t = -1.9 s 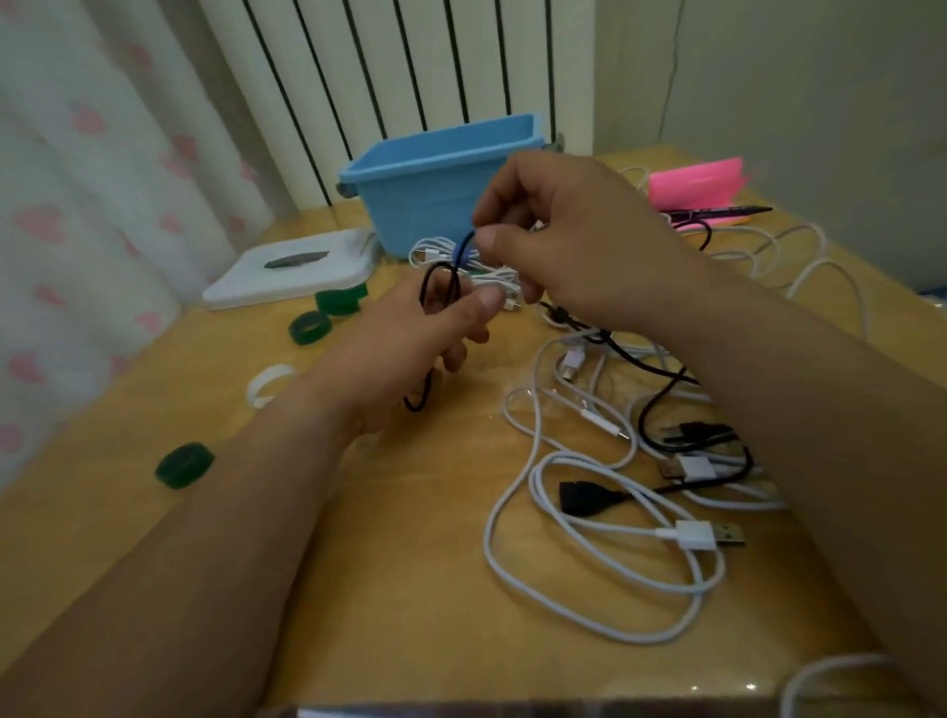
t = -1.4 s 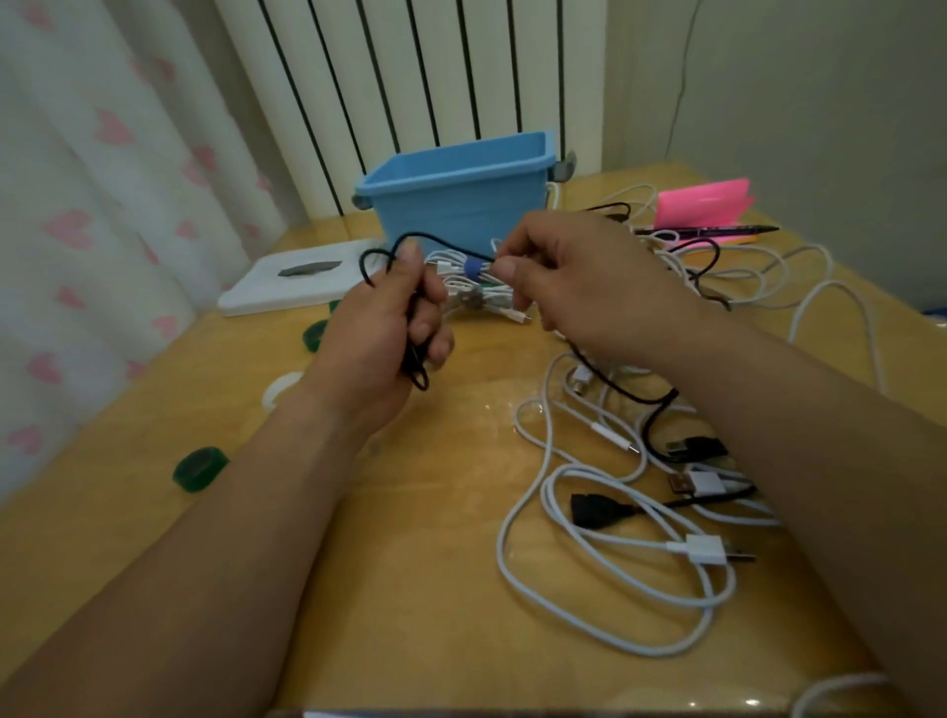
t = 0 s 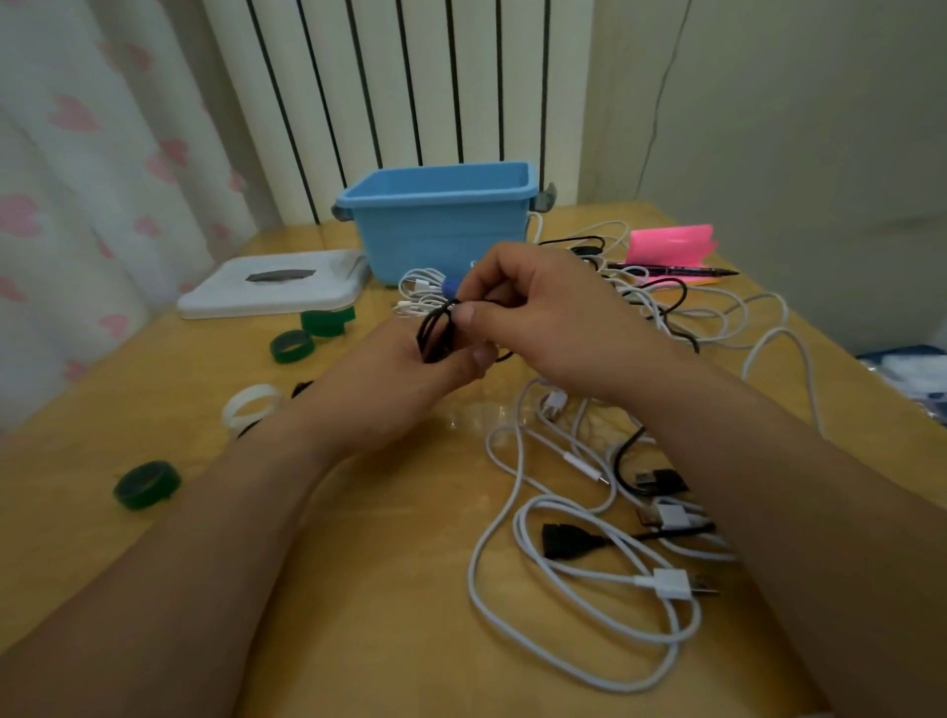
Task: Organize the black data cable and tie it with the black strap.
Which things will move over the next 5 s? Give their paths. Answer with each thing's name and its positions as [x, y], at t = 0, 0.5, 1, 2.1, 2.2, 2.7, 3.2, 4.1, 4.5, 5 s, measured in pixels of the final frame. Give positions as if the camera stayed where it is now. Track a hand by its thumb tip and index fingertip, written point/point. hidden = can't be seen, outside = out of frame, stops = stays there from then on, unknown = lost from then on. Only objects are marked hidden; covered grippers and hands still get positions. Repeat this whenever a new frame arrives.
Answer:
black data cable: [438, 332] [359, 307] [399, 311] [441, 343] [428, 331] [410, 326] [327, 295] [366, 310] [392, 315] [368, 309]
left hand: [488, 345]/[485, 371] [383, 272]/[364, 316] [445, 264]/[461, 304] [495, 365]/[477, 383] [478, 347]/[472, 371] [455, 289]/[457, 312] [294, 224]/[332, 254] [400, 254]/[410, 308] [402, 256]/[439, 273] [369, 242]/[406, 244]
right hand: [458, 314]/[463, 305] [455, 313]/[466, 324] [440, 315]/[437, 337] [452, 302]/[453, 287] [448, 302]/[448, 280] [455, 296]/[458, 298] [426, 389]/[430, 375] [473, 292]/[481, 305] [444, 311]/[435, 360] [473, 296]/[453, 342]

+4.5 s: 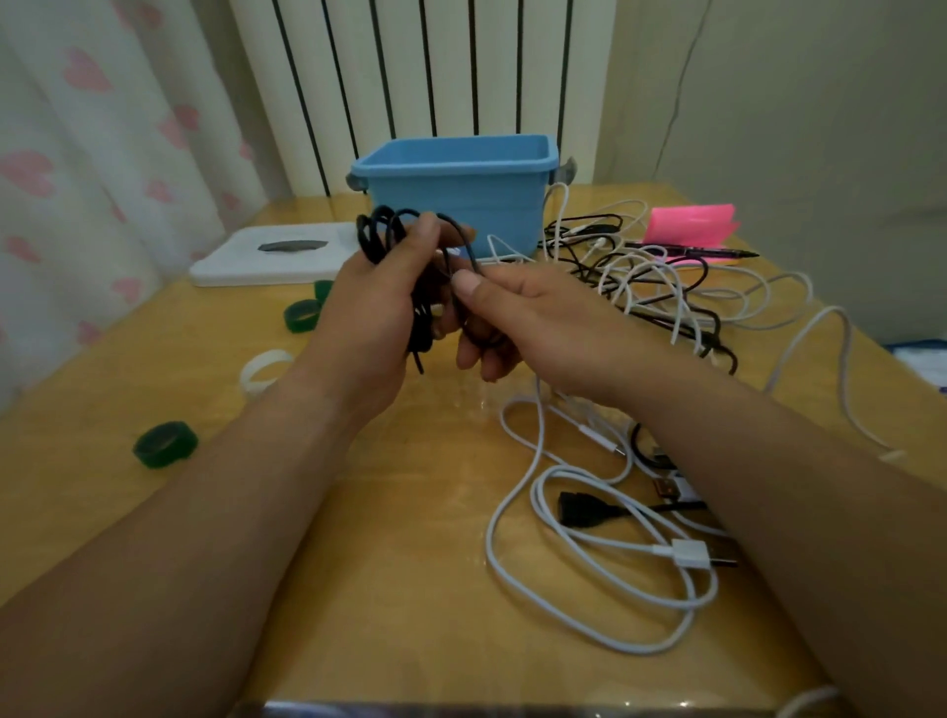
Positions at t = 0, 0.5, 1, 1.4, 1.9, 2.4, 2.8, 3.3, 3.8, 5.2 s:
black data cable: [411, 281] [387, 274] [447, 311] [421, 281] [400, 269] [397, 276] [438, 265] [502, 273] [216, 150] [468, 279]
black strap: [267, 399] [267, 399] [267, 399] [267, 399] [267, 399] [267, 399] [267, 399] [267, 399] hidden [449, 284]
left hand: [423, 221]/[459, 242] [391, 205]/[427, 209] [485, 266]/[495, 295] [428, 232]/[451, 247] [392, 215]/[410, 228] [378, 189]/[402, 267] [463, 245]/[490, 279] [519, 317]/[530, 316] [232, 136]/[271, 197] [472, 315]/[488, 331]
right hand: [465, 279]/[454, 328] [493, 265]/[471, 312] [533, 220]/[513, 244] [485, 260]/[483, 259] [459, 294]/[465, 309] [425, 334]/[431, 341] [438, 312]/[446, 338] [456, 248]/[494, 264] [380, 276]/[381, 284] [460, 283]/[467, 308]

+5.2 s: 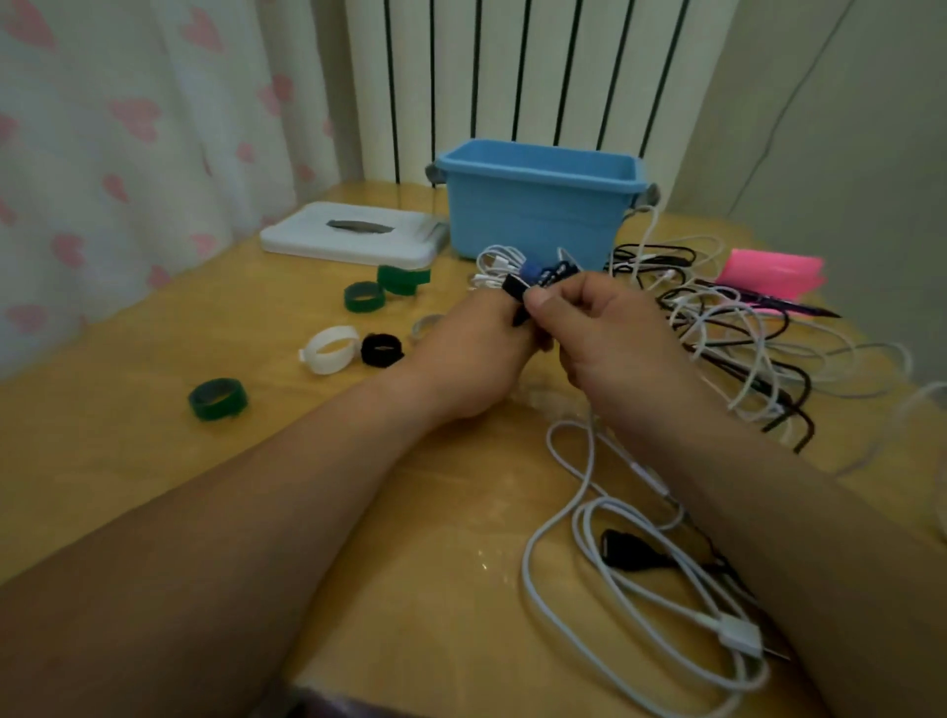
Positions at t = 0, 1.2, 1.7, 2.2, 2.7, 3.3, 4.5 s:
black data cable: [539, 289] [525, 274] [534, 266] [530, 268] [544, 271] [563, 265] [545, 277]
black strap: [516, 290] [518, 279] [526, 276] [524, 272] [536, 277] [552, 271] [540, 277]
left hand: [535, 326]/[549, 345] [500, 250]/[548, 294] [512, 250]/[523, 288] [519, 244]/[556, 246] [532, 240]/[540, 276] [564, 301]/[570, 269] [528, 244]/[544, 287]
right hand: [532, 292]/[534, 318] [539, 287]/[544, 308] [541, 278]/[545, 306] [539, 285]/[524, 269] [551, 281]/[556, 301] [564, 277]/[572, 298] [555, 281]/[558, 293]

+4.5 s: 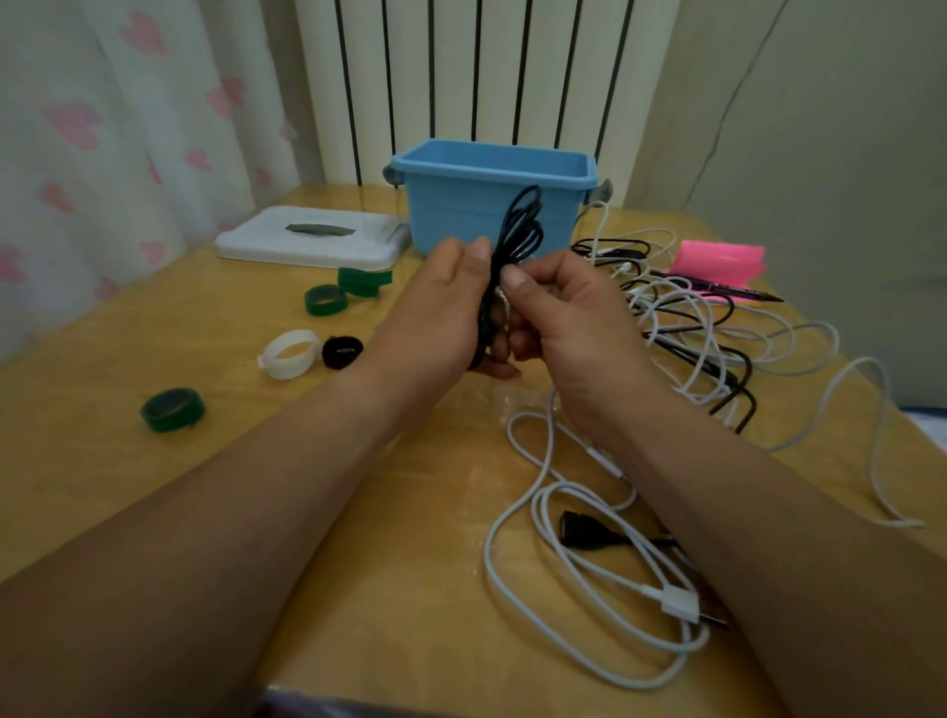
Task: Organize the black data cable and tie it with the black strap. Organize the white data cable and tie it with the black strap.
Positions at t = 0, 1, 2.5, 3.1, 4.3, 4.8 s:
white data cable: [595, 573] [595, 573] [595, 573] [597, 569] [525, 269] [438, 282]
left hand: [481, 242]/[500, 283] [490, 233]/[517, 319] [490, 265]/[488, 305] [498, 282]/[488, 322] [502, 256]/[526, 272] [404, 214]/[403, 230]
right hand: [509, 277]/[512, 289] [502, 263]/[520, 299] [586, 287]/[574, 291] [651, 607]/[654, 565] [530, 227]/[507, 272] [565, 249]/[542, 235]

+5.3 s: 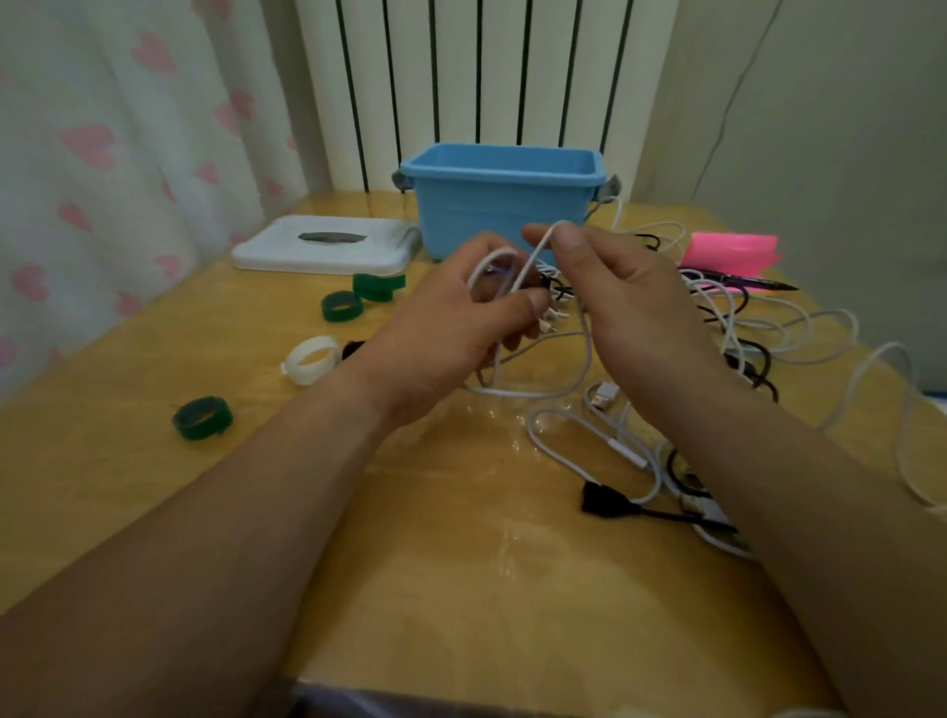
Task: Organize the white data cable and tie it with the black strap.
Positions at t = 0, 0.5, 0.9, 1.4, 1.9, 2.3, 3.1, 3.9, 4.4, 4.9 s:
white data cable: [503, 303] [432, 263] [465, 271] [376, 272] [485, 295] [482, 303] [462, 300] [427, 266] [518, 306] [440, 286]
left hand: [537, 298]/[530, 287] [437, 233]/[453, 227] [500, 230]/[507, 260] [373, 164]/[381, 234] [539, 254]/[521, 307] [520, 309]/[535, 298] [479, 261]/[500, 265] [432, 210]/[453, 232] [566, 342]/[552, 349] [485, 242]/[479, 284]
right hand: [566, 223]/[529, 220] [560, 281]/[566, 252] [522, 294]/[500, 325] [481, 403]/[473, 390] [528, 279]/[535, 289] [525, 282]/[541, 284] [481, 326]/[480, 322] [483, 335]/[504, 321] [580, 265]/[583, 247] [563, 266]/[562, 279]

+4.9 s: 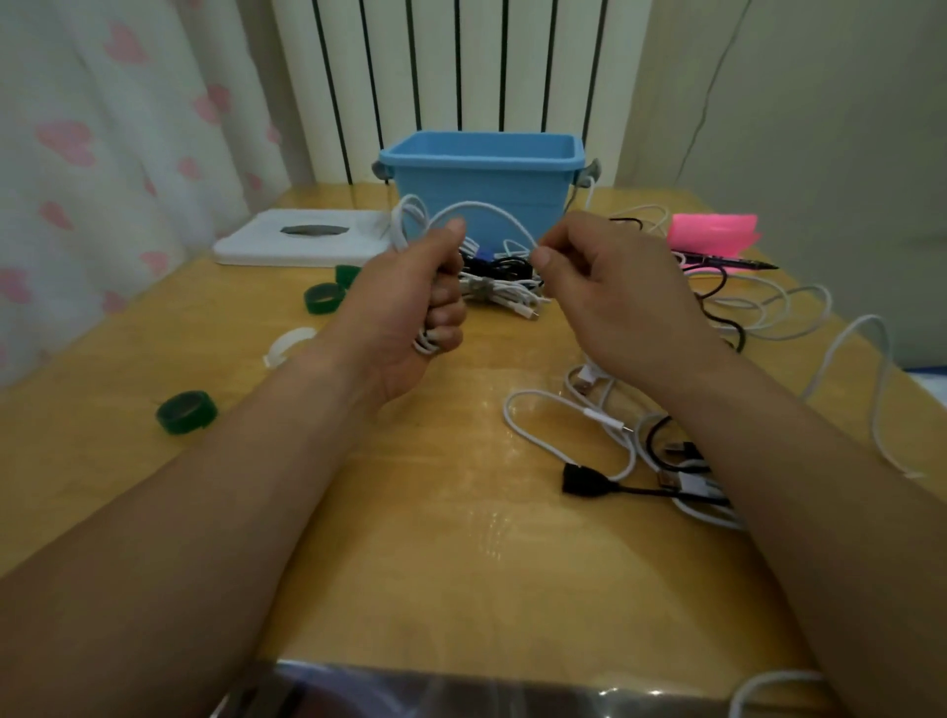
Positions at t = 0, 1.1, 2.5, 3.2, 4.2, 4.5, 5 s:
white data cable: [422, 274] [418, 252] [411, 265] [499, 292] [456, 287] [449, 288] [369, 264]
left hand: [462, 227]/[457, 269] [451, 224]/[455, 267] [414, 213]/[436, 224] [548, 338]/[504, 326] [496, 197]/[502, 281] [462, 209]/[497, 228] [351, 161]/[391, 237]
right hand: [540, 249]/[539, 263] [570, 242]/[577, 243] [488, 316]/[488, 299] [578, 228]/[572, 227] [511, 248]/[510, 237] [472, 298]/[450, 287] [493, 308]/[503, 309]

